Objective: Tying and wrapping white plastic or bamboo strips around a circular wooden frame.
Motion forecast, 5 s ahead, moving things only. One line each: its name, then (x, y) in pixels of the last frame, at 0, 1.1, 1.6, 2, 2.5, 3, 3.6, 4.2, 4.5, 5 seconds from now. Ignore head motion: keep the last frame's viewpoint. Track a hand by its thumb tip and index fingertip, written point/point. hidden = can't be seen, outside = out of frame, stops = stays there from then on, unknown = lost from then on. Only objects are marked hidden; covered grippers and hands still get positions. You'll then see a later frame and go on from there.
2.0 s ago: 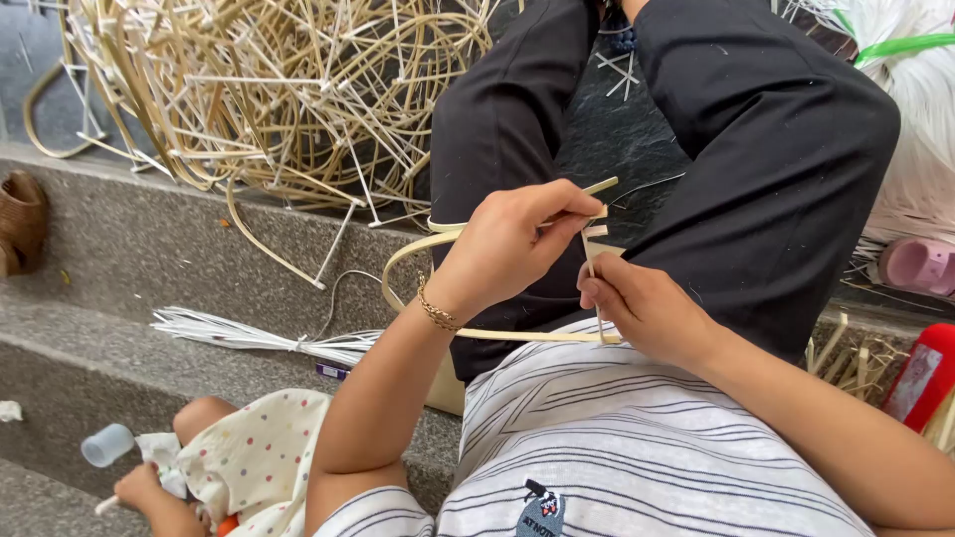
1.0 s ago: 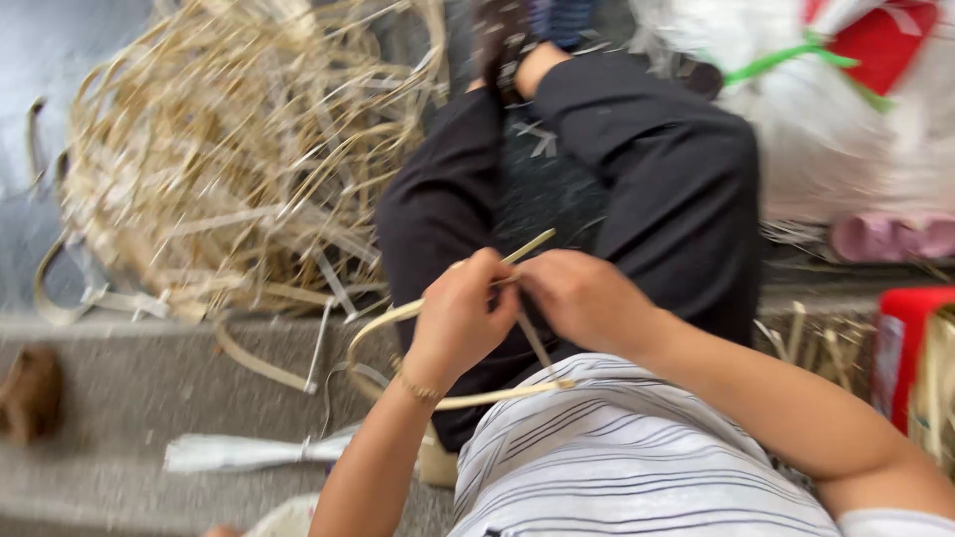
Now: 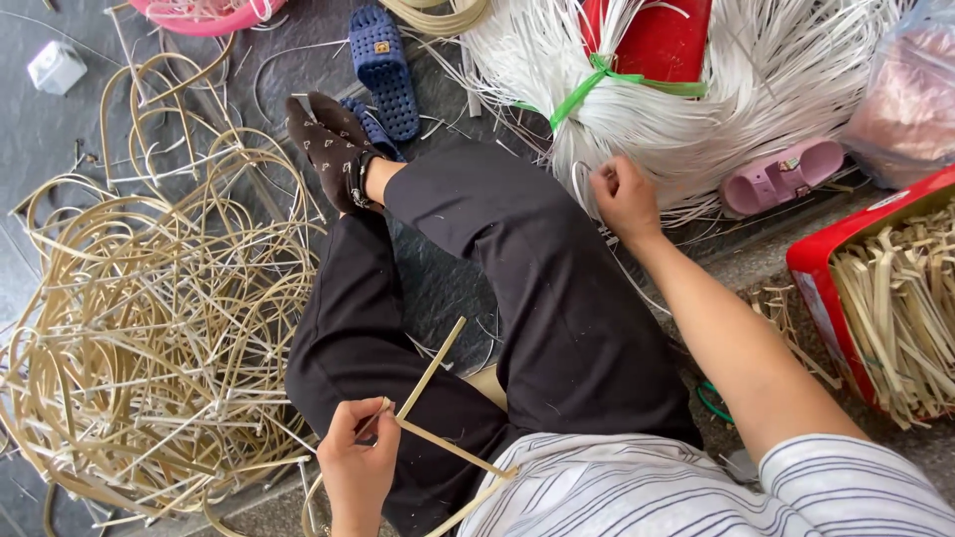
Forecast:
curved bamboo frame with crossbar: (433, 439) outside outside outside outside outside outside outside outside outside
long white plastic strip: (609, 182) (477, 341) (508, 303) (546, 349) (524, 332) (352, 411) (350, 402) (321, 384) (334, 399) (374, 370)
left hand: (386, 408)/(380, 403) (410, 441)/(400, 438) (403, 441)/(392, 442) (397, 433)/(387, 434) (404, 436)/(398, 417) (408, 441)/(409, 418) (412, 443)/(413, 419) (412, 439)/(412, 421) (438, 439)/(425, 428) (435, 446)/(418, 450)
right hand: (594, 174)/(602, 174) (422, 380)/(418, 368) unknown

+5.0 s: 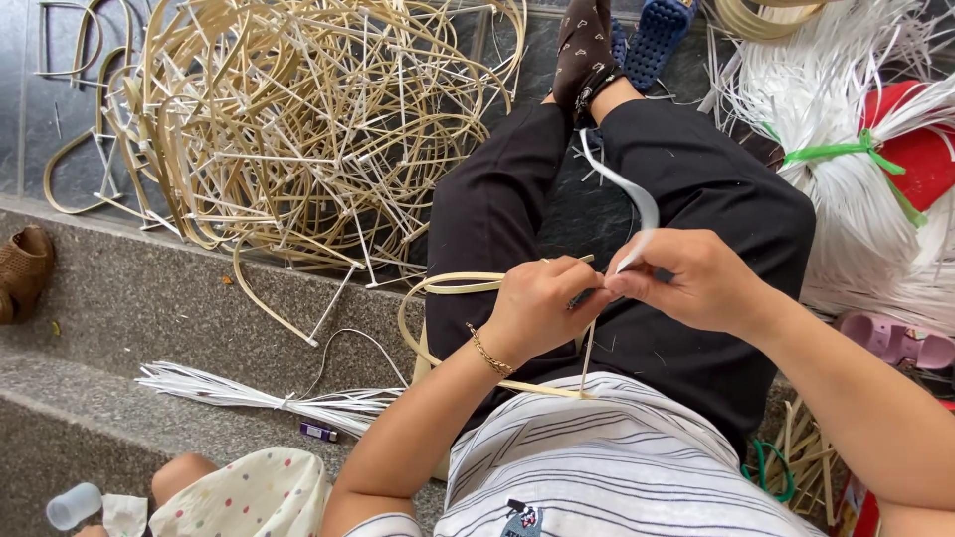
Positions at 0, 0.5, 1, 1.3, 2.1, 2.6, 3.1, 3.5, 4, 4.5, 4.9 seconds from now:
curved bamboo frame with crossbar: (510, 385) (504, 384) (503, 386) (507, 387) (499, 390) (494, 390) (493, 388) (489, 391) (498, 394) (493, 397) (507, 395)
long white plastic strip: (634, 194) (565, 168) (592, 254) (584, 232) (570, 231) (556, 327) (706, 246) (729, 223) (653, 171) (682, 313) (659, 358)
left hand: (613, 294)/(595, 289) (591, 294)/(599, 284) (592, 283)/(596, 276) (605, 313)/(605, 306) (585, 319)/(587, 306) (567, 295)/(570, 289) (561, 283)/(559, 279) (568, 278)/(557, 272) (574, 300)/(573, 288) (559, 292)/(561, 280) (570, 307)/(574, 300)
right hand: (610, 277)/(611, 271) (592, 286)/(602, 299) (609, 327)/(610, 321) (609, 273)/(622, 282) (596, 277)/(605, 281) (587, 308)/(591, 293) (706, 243)/(694, 254) (653, 272)/(647, 302) (566, 243)/(578, 256) (594, 395)/(590, 384) (581, 261)/(570, 282)

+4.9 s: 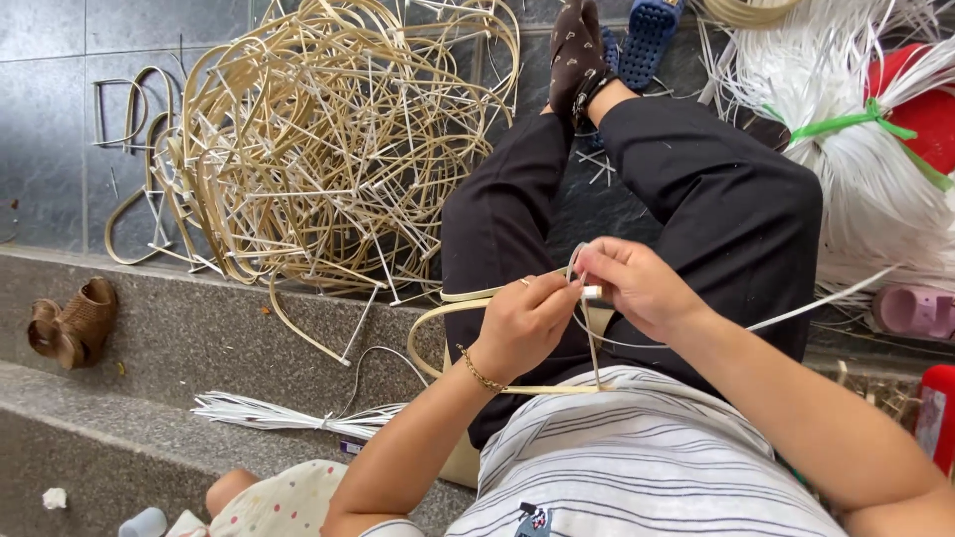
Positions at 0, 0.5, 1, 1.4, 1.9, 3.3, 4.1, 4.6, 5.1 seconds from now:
curved bamboo frame with crossbar: (519, 389) (497, 402) (507, 419) (515, 404) (526, 389) stops
long white plastic strip: (671, 343) (697, 202) (694, 251) (694, 266) (781, 261) (786, 353) (608, 253) (693, 299) (708, 337)
left hand: (576, 299)/(578, 291) (535, 236)/(537, 235) (538, 262)/(550, 255) (535, 260)/(518, 256) (519, 249)/(501, 242) (550, 273)/(546, 270) (562, 295)/(569, 286) (563, 295)/(555, 296) (558, 283)/(543, 276)
right hand: (586, 253)/(578, 275) (874, 181)/(818, 167) (586, 303)/(559, 302) (566, 322)/(551, 299) (808, 314)/(754, 284) (563, 337)/(540, 350) (634, 255)/(621, 248) (608, 269)/(600, 290) (588, 341)/(557, 310)

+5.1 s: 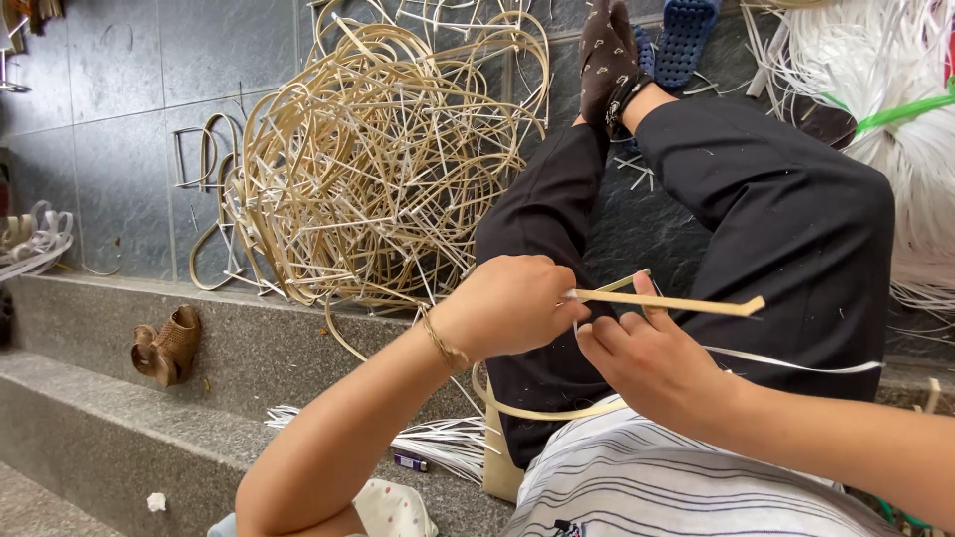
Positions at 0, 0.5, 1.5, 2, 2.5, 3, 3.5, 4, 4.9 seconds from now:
curved bamboo frame with crossbar: (552, 416) (560, 408) (558, 415) (561, 410) (562, 407) (559, 413) (561, 410) (561, 404) (543, 378)
long white plastic strip: (746, 357) (770, 325) (803, 284) (851, 293) (877, 337) (787, 316) (766, 314) (722, 252) (585, 288)
left hand: (575, 308)/(561, 301) (597, 359)/(575, 352) (595, 350)/(580, 335) (593, 350)/(584, 336) (593, 344)/(592, 338) (584, 316)/(585, 309) (581, 313)/(571, 305) (573, 328)/(572, 316) (572, 323)/(559, 313)
right hand: (618, 361)/(583, 331) (624, 302)/(635, 319) (629, 289)/(617, 293) (601, 323)/(619, 347) (614, 308)/(607, 322) (591, 367)/(569, 370) (642, 315)/(607, 315) (641, 236)/(615, 234) (598, 284)/(611, 294)

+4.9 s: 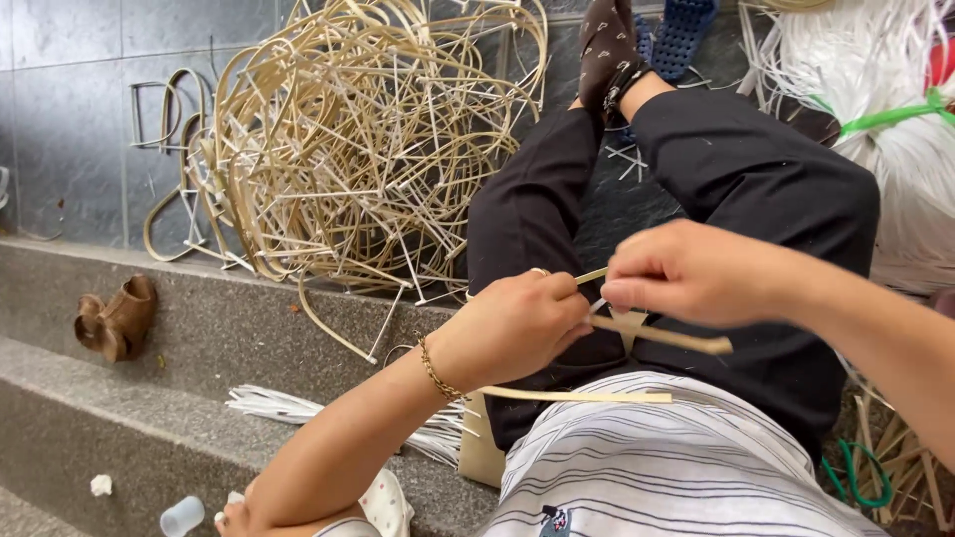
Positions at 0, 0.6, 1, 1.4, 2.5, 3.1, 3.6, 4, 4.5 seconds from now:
long white plastic strip: (600, 304) (605, 297) (597, 328) (607, 325) (618, 317) (785, 409) (616, 345) stops
left hand: (586, 340)/(572, 329) (570, 311)/(557, 314) (592, 328)/(582, 324) (597, 324)/(585, 323) (592, 346)/(577, 347) (609, 364)/(599, 340) (606, 327)/(584, 328) (603, 318)/(577, 322) (611, 318)/(587, 322)
right hand: (613, 301)/(623, 312) (628, 300)/(619, 296) (609, 347)/(601, 355) (612, 347)/(608, 352) (627, 309)/(625, 320) (631, 325)/(612, 326) (627, 382)/(611, 395) (634, 379)/(619, 377) (634, 375)/(621, 373)

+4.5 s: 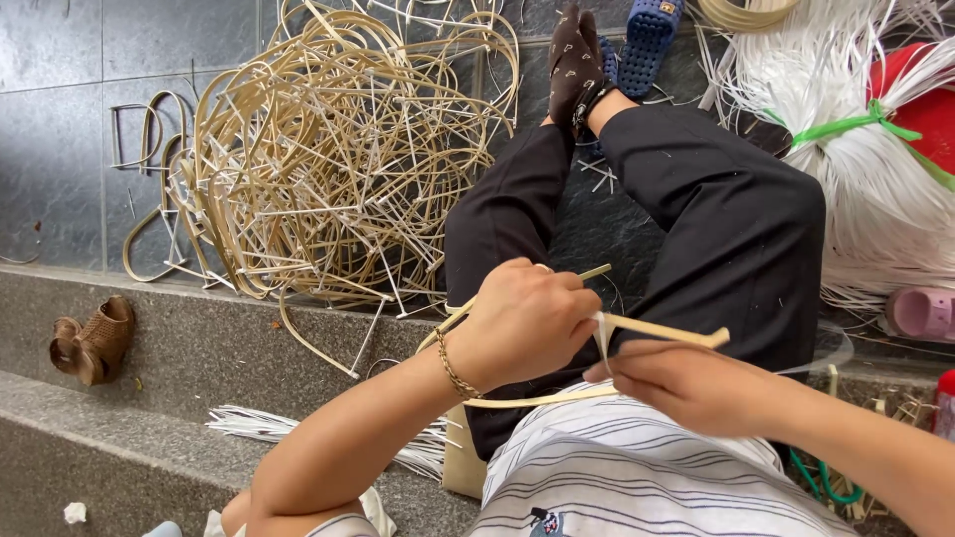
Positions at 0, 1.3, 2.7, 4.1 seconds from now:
long white plastic strip: (603, 343) (614, 320) (607, 348) (604, 347)
left hand: (593, 320)/(570, 324) (586, 329)/(571, 326) (597, 337)/(587, 335) (596, 353)/(600, 342)
right hand: (617, 376)/(605, 376) (647, 345)/(637, 336) (615, 378)/(604, 384) (614, 369)/(608, 366)

